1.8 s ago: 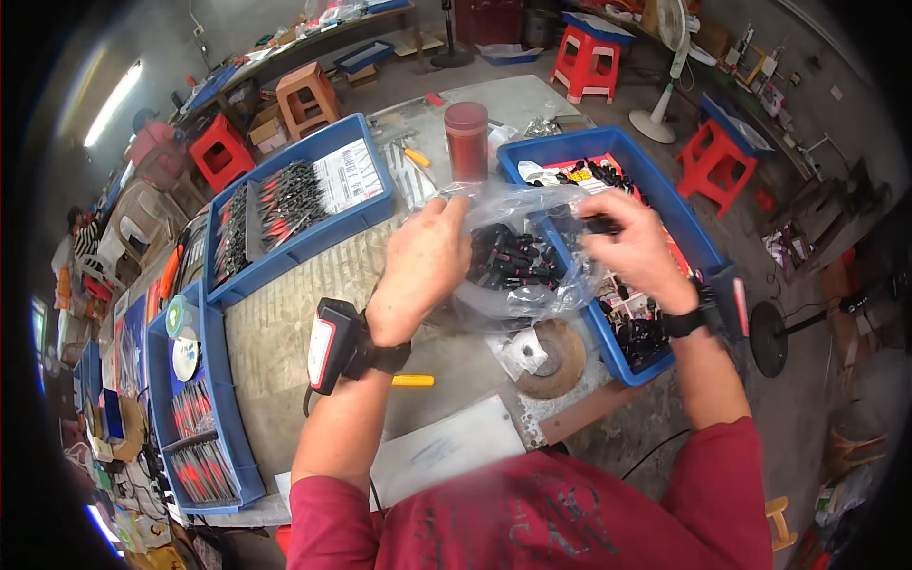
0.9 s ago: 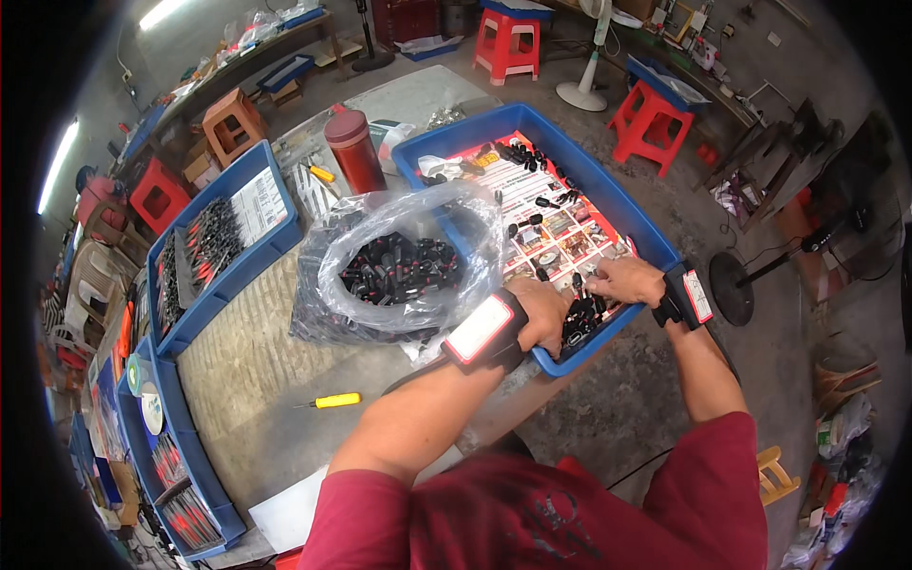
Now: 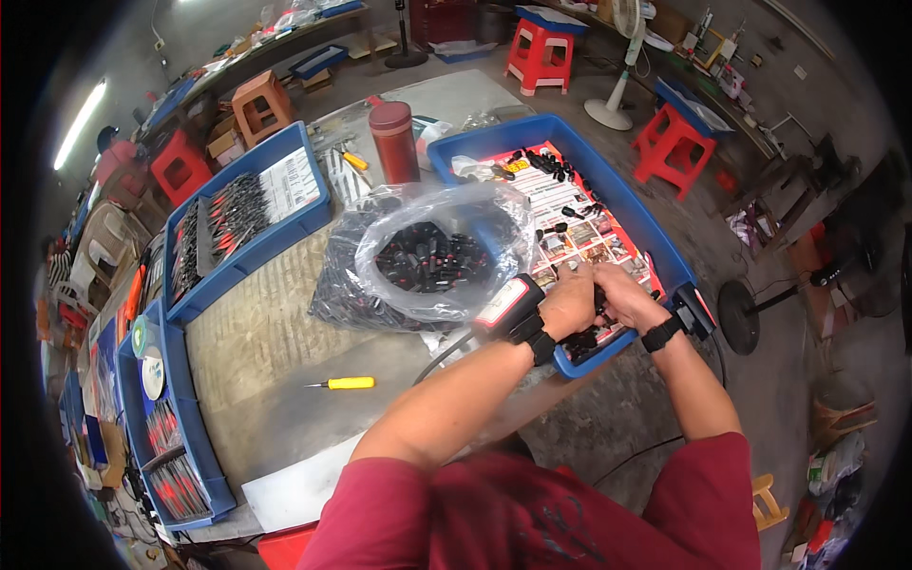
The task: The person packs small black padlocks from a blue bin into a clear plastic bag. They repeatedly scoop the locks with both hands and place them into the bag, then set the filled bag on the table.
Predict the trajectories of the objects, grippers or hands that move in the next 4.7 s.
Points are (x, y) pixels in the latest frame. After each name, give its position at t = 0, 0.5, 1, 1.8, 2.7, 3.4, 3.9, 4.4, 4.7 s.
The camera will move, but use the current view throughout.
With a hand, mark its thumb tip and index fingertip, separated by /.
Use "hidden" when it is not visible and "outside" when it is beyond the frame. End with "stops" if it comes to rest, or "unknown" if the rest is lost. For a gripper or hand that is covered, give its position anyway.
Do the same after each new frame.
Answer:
handful of black padlocks: (597, 299) (508, 240) (378, 224) hidden hidden hidden hidden hidden hidden
handful of black padlocks: hidden hidden hidden (588, 324) (589, 325) (586, 305) (588, 270) (440, 229) (404, 237)
left hand: (591, 314)/(586, 273) (486, 251)/(497, 207) (359, 228)/(367, 193) (570, 329)/(576, 308) (563, 349)/(569, 323) (569, 313)/(570, 300) (595, 286)/(581, 259) (418, 247)/(433, 210) (382, 252)/(396, 224)
right hand: (591, 271)/(582, 281) (504, 203)/(491, 216) (380, 217)/(372, 205) (600, 338)/(605, 315) (586, 343)/(585, 318) (573, 321)/(574, 310) (585, 268)/(582, 255) (432, 231)/(435, 206) (416, 245)/(409, 217)

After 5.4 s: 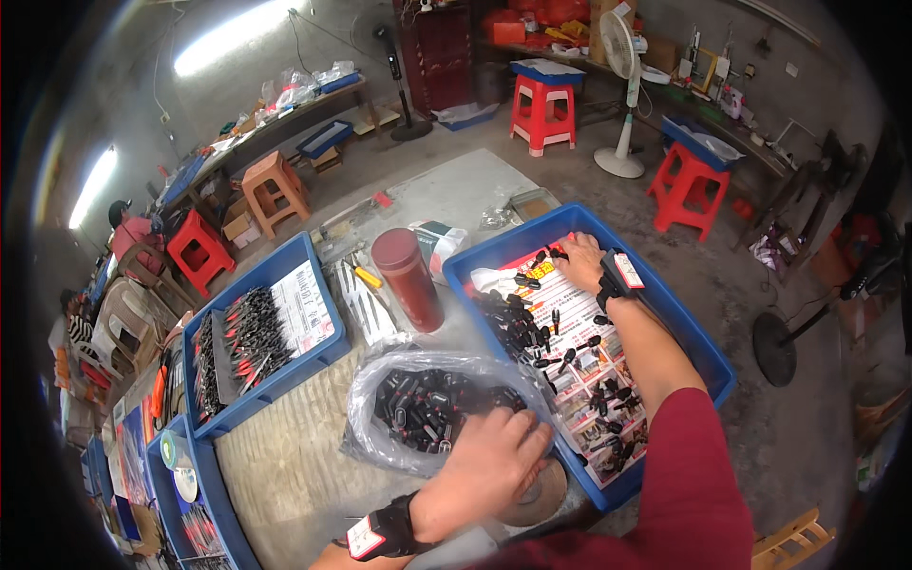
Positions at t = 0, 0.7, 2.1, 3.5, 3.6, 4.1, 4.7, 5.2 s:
crumpled white tissue: (489, 278) (489, 278) (489, 278) (486, 299) (477, 290) (499, 300) stops
left hand: (539, 465)/(548, 428) (530, 453)/(543, 420) (517, 453)/(528, 427) (516, 457)/(528, 430) (515, 458)/(527, 431) (522, 459)/(532, 433) (519, 461)/(531, 435) (563, 445)/(574, 421)
right hand: (557, 264)/(560, 244) (535, 261)/(538, 251) (496, 325)/(490, 313) (509, 314)/(507, 319) (504, 309)/(498, 308) (551, 351)/(548, 346) (514, 287)/(513, 282) (567, 368)/(572, 359)

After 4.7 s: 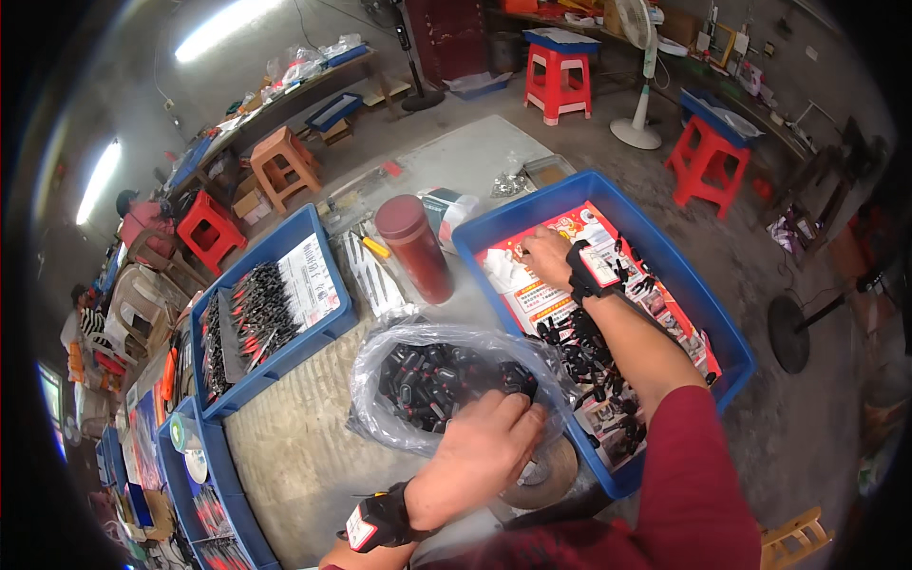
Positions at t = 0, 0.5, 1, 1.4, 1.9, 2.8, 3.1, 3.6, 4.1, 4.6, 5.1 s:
clear plastic bag: (453, 389) (446, 383) (445, 383) (445, 383) (445, 383) (445, 383) (445, 383) (445, 383) (435, 376) (447, 381) (447, 381)
handful of black padlocks: hidden (617, 390) (643, 389) (634, 392) (628, 367) (451, 398) (439, 395) hidden hidden hidden hidden
handful of black padlocks: hidden hidden hidden hidden hidden hidden hidden hidden hidden (616, 432) (638, 410)
left hand: (528, 443)/(541, 416) (574, 428)/(587, 404) (610, 417)/(614, 362) (604, 399)/(604, 339) (633, 367)/(612, 338) (460, 378)/(455, 321) (435, 360)/(434, 319) (516, 393)/(518, 370) (543, 370)/(545, 349) (595, 391)/(608, 371) (608, 457)/(618, 397)
right hand: (527, 257)/(527, 252) (581, 343)/(586, 333) (630, 330)/(630, 312) (624, 355)/(620, 351) (619, 334)/(614, 349) (455, 330)/(452, 340) (442, 353)/(436, 336) (584, 314)/(579, 301) (528, 335)/(517, 326) (601, 420)/(580, 404) (658, 400)/(655, 369)

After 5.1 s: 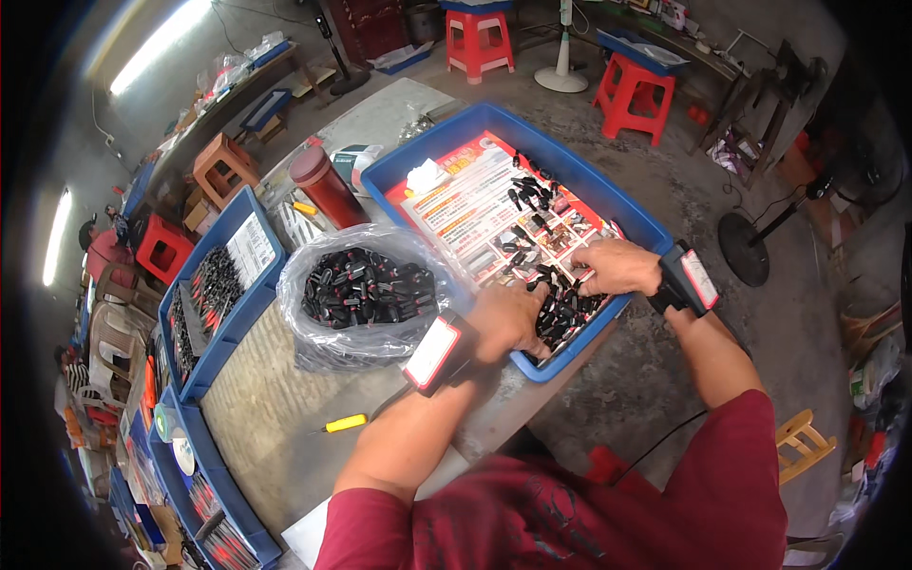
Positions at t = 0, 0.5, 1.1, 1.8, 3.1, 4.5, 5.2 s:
handful of black padlocks: (561, 306) (565, 300) (562, 275) (392, 275) hidden hidden hidden
left hand: (539, 354)/(538, 296) (548, 328)/(541, 292) (577, 300)/(551, 245) (376, 286)/(374, 243) (448, 332)/(453, 296) (488, 349)/(495, 323) (513, 295)/(527, 275)
right hand: (581, 294)/(574, 266) (570, 315)/(561, 288) (549, 252)/(530, 251) (372, 251)/(364, 256) (517, 178)/(515, 166) (524, 233)/(517, 224) (588, 239)/(583, 232)

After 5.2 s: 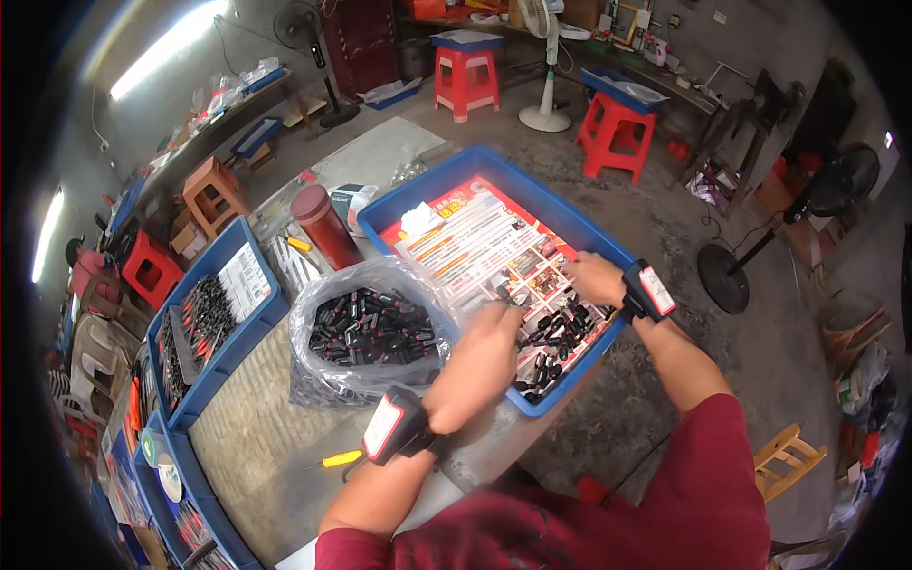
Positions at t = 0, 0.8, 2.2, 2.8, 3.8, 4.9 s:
handful of black padlocks: (559, 331) (550, 336) (533, 302) (413, 293) hidden hidden
handful of black padlocks: hidden hidden (534, 369) (534, 369) (534, 369) (550, 356)
left hand: (507, 336)/(519, 317) (530, 342)/(524, 297) (543, 316)/(528, 279) (445, 300)/(421, 248) (518, 352)/(526, 328) (530, 390)/(519, 378)
right hand: (574, 280)/(569, 273) (573, 337)/(573, 305) (543, 314)/(532, 307) (446, 292)/(431, 285) (531, 318)/(521, 305) (552, 369)/(547, 344)

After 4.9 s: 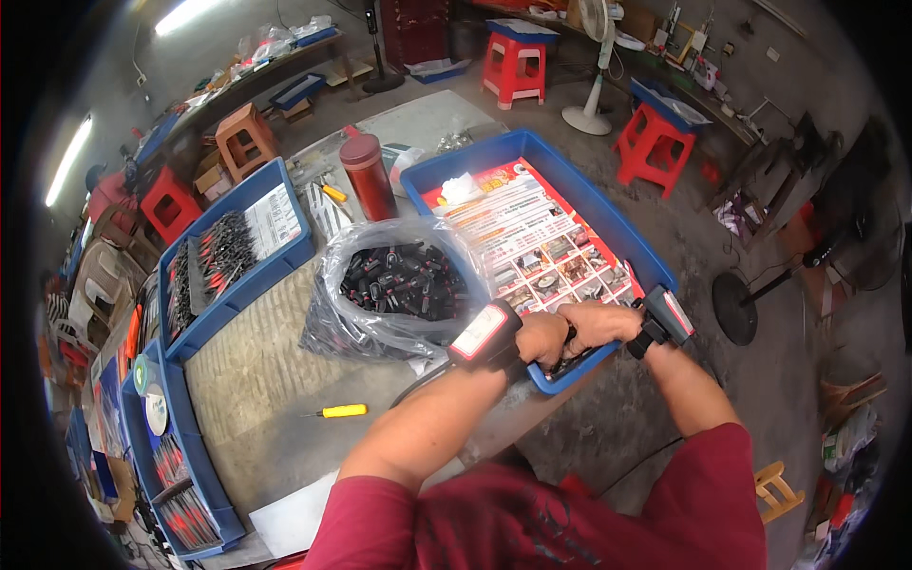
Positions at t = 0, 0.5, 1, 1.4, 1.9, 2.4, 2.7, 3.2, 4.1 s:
handful of black padlocks: (569, 341) (569, 320) (512, 259) (382, 267) hidden hidden hidden hidden hidden
handful of black padlocks: hidden hidden hidden hidden (555, 341) (545, 348) (543, 348) (541, 344) (415, 265)
left hand: (541, 374)/(531, 360) (565, 335)/(568, 332) (512, 274)/(523, 233) (386, 266)/(391, 238) (391, 303)/(388, 272) (403, 343)/(404, 316) (408, 354)/(408, 329) (405, 357)/(404, 337) (389, 363)/(387, 345)
right hand: (567, 355)/(565, 330) (559, 326)/(547, 322) (527, 265)/(504, 243) (413, 257)/(392, 226) (546, 343)/(538, 311) (546, 363)/(536, 339) (548, 360)/(530, 341) (540, 355)/(528, 339) (425, 271)/(411, 253)

